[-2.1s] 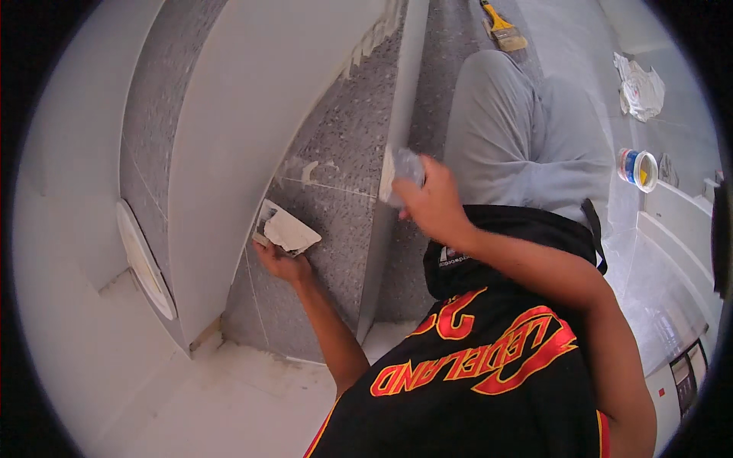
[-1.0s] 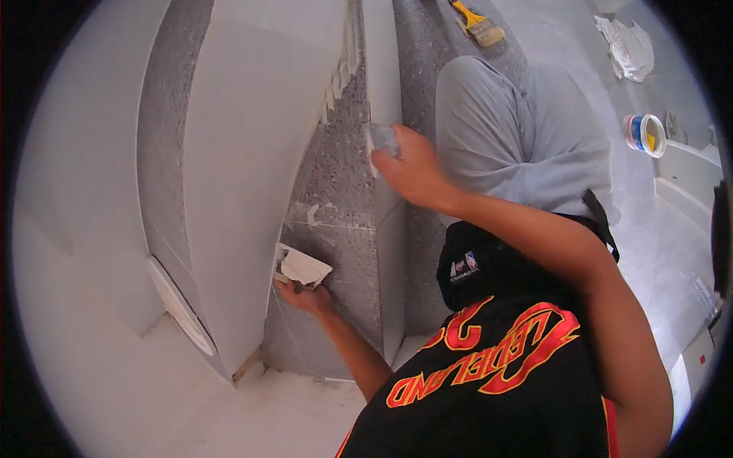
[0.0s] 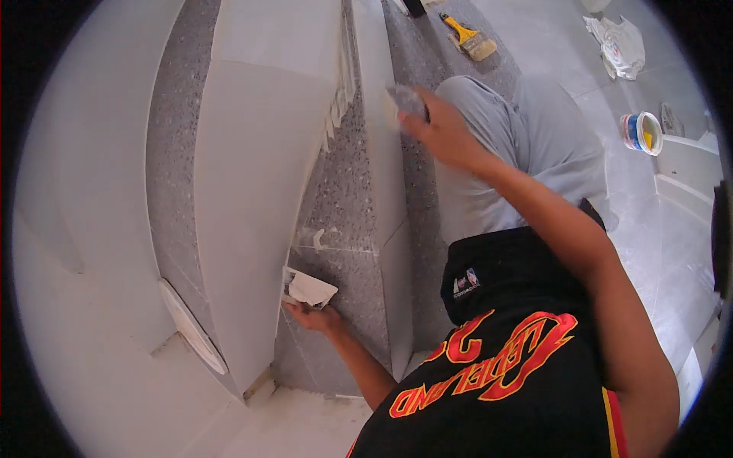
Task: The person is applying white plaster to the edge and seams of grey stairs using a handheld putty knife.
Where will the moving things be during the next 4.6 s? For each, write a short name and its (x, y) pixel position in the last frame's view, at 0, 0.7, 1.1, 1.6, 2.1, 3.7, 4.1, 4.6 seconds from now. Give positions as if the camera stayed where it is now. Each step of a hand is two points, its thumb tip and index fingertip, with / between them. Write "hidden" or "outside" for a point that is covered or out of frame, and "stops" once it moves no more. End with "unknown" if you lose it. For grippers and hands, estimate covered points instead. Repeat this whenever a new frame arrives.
small putty knife: (404, 105) (390, 203) (398, 282) (409, 239) (403, 263) (395, 155) (364, 121) (394, 135)
right hand: (401, 118)/(407, 105) (405, 208)/(394, 190) (418, 277)/(401, 267) (415, 257)/(413, 244) (413, 270)/(409, 257) (397, 164)/(405, 159) (361, 127)/(384, 126) (398, 153)/(401, 133)

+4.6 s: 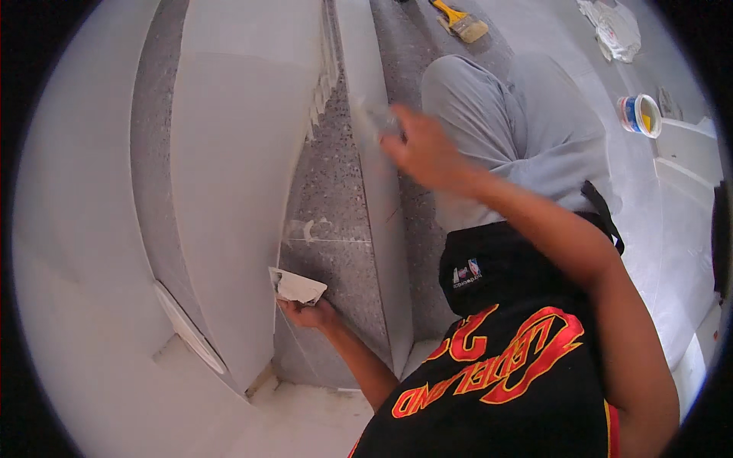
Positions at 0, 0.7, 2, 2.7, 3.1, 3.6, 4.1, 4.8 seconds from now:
wide metal scraper loaded with plaster: (297, 287) (299, 288) (358, 254) (444, 87) (438, 88) (424, 148) (429, 162) (445, 126)
small putty knife: (379, 120) (383, 247) hidden (661, 59) (659, 55) hidden outside (521, 102)
left hand: (287, 298)/(277, 282) (286, 299)/(279, 285) (323, 262)/(329, 227) (420, 67)/(394, 61) (418, 90)/(403, 77) (409, 162)/(399, 152) (417, 175)/(408, 165) (424, 142)/(417, 131)
right hand: (385, 138)/(388, 118) (413, 249)/(391, 237) unknown

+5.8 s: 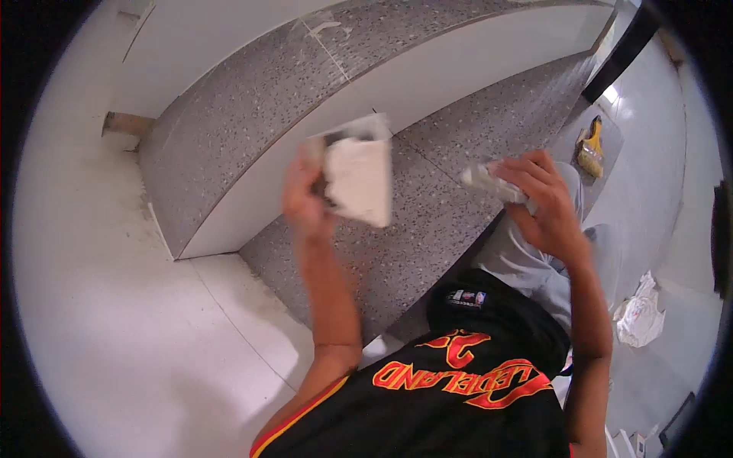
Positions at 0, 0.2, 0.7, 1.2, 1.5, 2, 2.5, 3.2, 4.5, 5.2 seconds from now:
wide metal scraper loaded with plaster: (354, 172) (252, 179) (202, 196) (205, 191) (199, 196) (204, 192) (197, 199) (189, 210) (410, 183) (219, 161)
small putty knife: (493, 183) (445, 151) (395, 125) (390, 118) (410, 137) (403, 135) (414, 136) (409, 152) (464, 198) (510, 172)
left hand: (311, 163)/(319, 136) (222, 189)/(222, 161) (185, 206)/(194, 184) (196, 195)/(203, 183) (191, 196)/(200, 180) (193, 193)/(206, 168) (184, 200)/(192, 157) (176, 213)/(182, 170) (378, 165)/(395, 145) (197, 196)/(194, 183)
right hand: (519, 200)/(502, 179) (452, 168)/(452, 149) (383, 148)/(401, 122) (384, 151)/(391, 121) (398, 160)/(410, 134) (395, 162)/(403, 143) (401, 161)/(410, 148) (397, 171)/(405, 169) (495, 222)/(463, 193) (518, 193)/(515, 174)

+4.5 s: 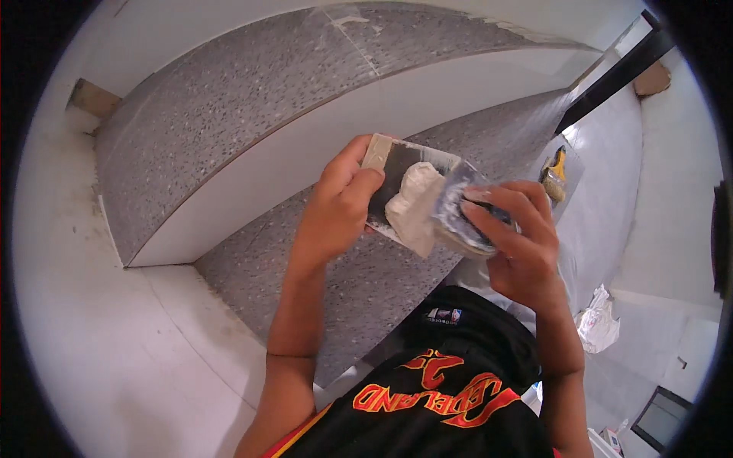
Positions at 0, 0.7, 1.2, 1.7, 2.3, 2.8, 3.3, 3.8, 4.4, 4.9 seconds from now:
wide metal scraper loaded with plaster: (409, 191) (188, 147) (171, 156) (185, 145) (187, 142) (184, 148) (186, 150) (182, 147) (177, 144) (176, 148)
small putty knife: (470, 210) (499, 189) (462, 177) (401, 154) (400, 157) (443, 159) (406, 178) (457, 174) (446, 202) (467, 248)
left hand: (379, 169)/(395, 151) (157, 184)/(155, 168) (143, 191)/(145, 172) (144, 188)/(147, 165) (147, 183)/(148, 160) (149, 190)/(147, 172) (149, 191)/(149, 171) (153, 188)/(148, 175) (150, 192)/(147, 175) (140, 191)/(139, 166)
right hand: (495, 234)/(474, 204) (506, 209)/(504, 192) (475, 198)/(468, 182) (407, 174)/(406, 160) (407, 169)/(415, 160) (447, 163)/(457, 159) (418, 189)/(422, 175) (458, 172)/(460, 167) (453, 224)/(455, 204) (477, 270)/(474, 243)

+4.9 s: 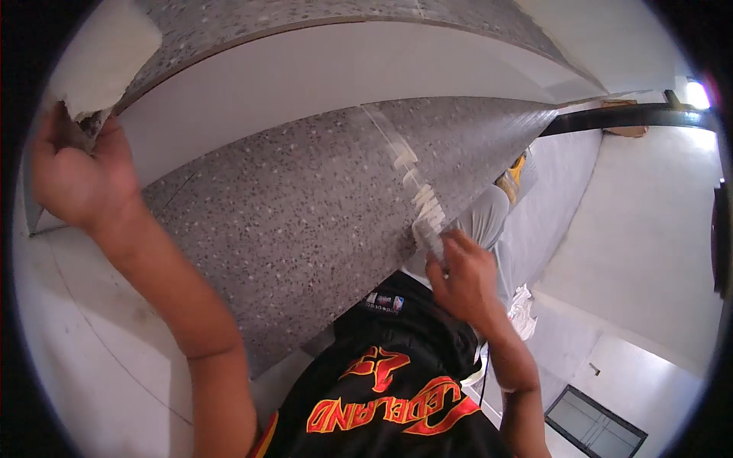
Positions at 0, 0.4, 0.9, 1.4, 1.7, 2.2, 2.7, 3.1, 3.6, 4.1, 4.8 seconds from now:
wide metal scraper loaded with plaster: (105, 60) (101, 55) (97, 63) (98, 60) (97, 58) (109, 53) (418, 176) (453, 196) (462, 203) (442, 195) (403, 148)
small putty knife: (429, 239) (383, 138) (438, 229) (435, 247) (441, 227) (448, 229) (539, 262) (550, 262) (525, 255) (495, 237) (467, 231)
right hand: (437, 264)/(439, 236) (426, 143)/(402, 124) (474, 242)/(455, 230) (446, 269)/(447, 245) (462, 260)/(452, 239) (472, 248)/(460, 233) (529, 284)/(538, 263) (534, 283)/(548, 266) (514, 270)/(538, 252) (488, 256)/(507, 242) (464, 252)/(477, 234)

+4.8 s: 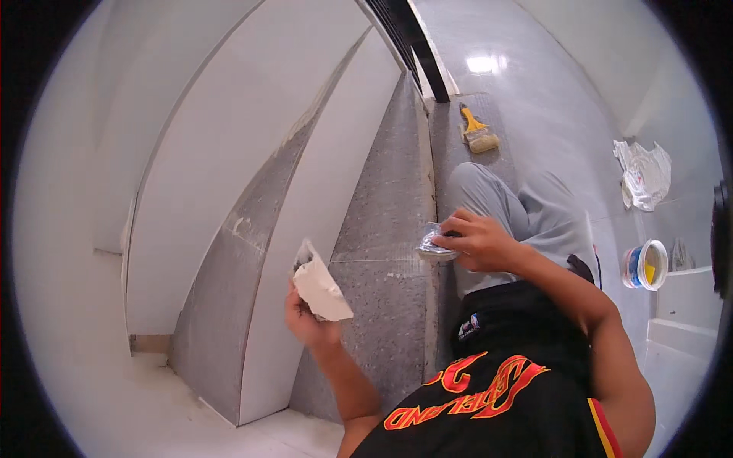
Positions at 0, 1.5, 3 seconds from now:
wide metal scraper loaded with plaster: (320, 284) (330, 276) (367, 293)
small putty knife: (438, 243) (451, 250) (556, 107)
left hand: (294, 285)/(301, 270) (298, 282)/(300, 255) (345, 305)/(345, 296)
right hand: (462, 250)/(440, 238) (468, 255)/(449, 243) (559, 115)/(558, 109)

